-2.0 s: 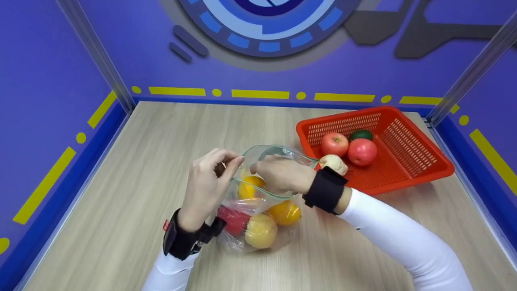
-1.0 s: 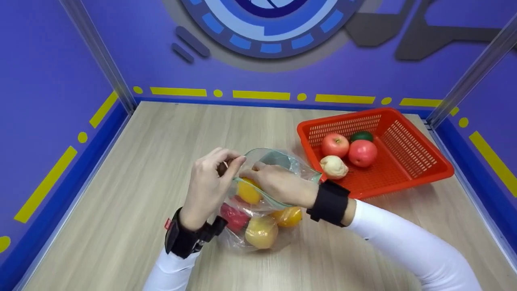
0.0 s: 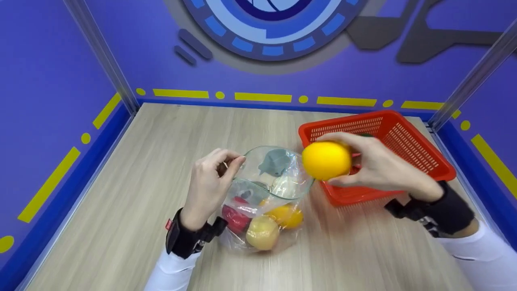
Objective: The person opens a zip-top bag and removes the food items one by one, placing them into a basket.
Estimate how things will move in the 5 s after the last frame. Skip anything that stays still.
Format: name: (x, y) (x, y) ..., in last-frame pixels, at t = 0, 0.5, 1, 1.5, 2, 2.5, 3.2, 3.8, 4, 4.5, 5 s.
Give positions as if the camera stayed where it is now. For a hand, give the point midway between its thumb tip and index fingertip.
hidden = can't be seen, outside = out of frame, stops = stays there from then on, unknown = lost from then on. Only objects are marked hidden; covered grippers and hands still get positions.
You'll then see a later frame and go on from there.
round orange: (326, 160) (377, 127) (392, 138) (390, 148) (387, 148) (388, 147) (394, 151) (406, 159) stops
right hand: (325, 165) (374, 131) (390, 141) (387, 153) (384, 152) (393, 144) (345, 139) (268, 185) (263, 184) (280, 194) (276, 192)

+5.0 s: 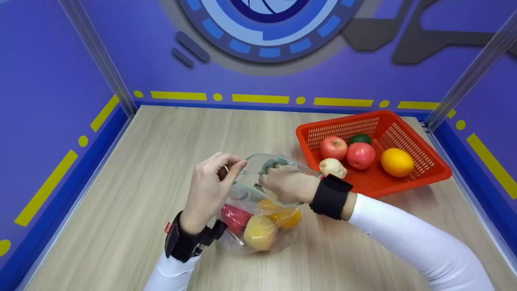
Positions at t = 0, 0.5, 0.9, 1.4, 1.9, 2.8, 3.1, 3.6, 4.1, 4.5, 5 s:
cream-colored oval bun: hidden (267, 180) (294, 178) (338, 164) (346, 176) (348, 184) stops
right hand: (274, 193) (268, 187) (290, 187) (334, 171) (343, 182) (337, 177) (320, 171) (274, 193) (274, 210) (274, 213) (271, 214)

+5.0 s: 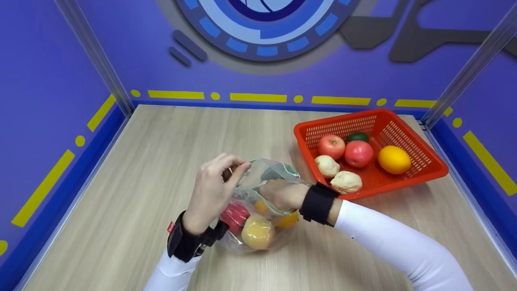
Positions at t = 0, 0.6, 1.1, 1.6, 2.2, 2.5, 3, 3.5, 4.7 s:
yellow-orange mango: (277, 214) (261, 200) (258, 175) (303, 158) (357, 151) (361, 163) (362, 172) stops
right hand: (270, 212) (260, 200) (257, 179) (296, 156) (349, 148) (354, 162) (354, 173) (353, 165) (261, 196)

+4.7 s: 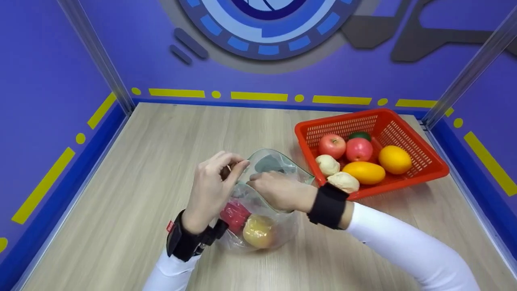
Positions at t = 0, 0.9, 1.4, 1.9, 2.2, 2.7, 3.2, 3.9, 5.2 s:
clear zip-top bag: (260, 201) (260, 202) (258, 205) (260, 197) (262, 179) (261, 177) (261, 172) (266, 172) (266, 171)
red bell pepper: (234, 217) (234, 217) (231, 214) (238, 199) (247, 172) (256, 167) (298, 171) (372, 128) (378, 145)
right hand: (262, 195) (237, 205) (226, 217) (232, 194) (248, 172) (258, 170) (297, 175) (371, 130) (382, 139)

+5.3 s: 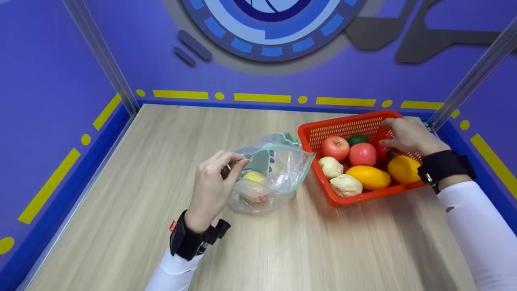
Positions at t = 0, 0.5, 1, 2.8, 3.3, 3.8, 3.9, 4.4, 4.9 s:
clear zip-top bag: (269, 173) (269, 174) (265, 174) (268, 165) (273, 154) (273, 156) (272, 156) (270, 155) (267, 152)
pale yellow peach: (254, 185) (254, 185) (254, 185) hidden hidden (268, 177) (271, 187) (307, 210) (345, 168)
left hand: (250, 165) (251, 166) (252, 167) (259, 173) (264, 184) (260, 183) (259, 182) (253, 182) (245, 182)
right hand: (381, 138) (331, 155) (279, 182) unknown

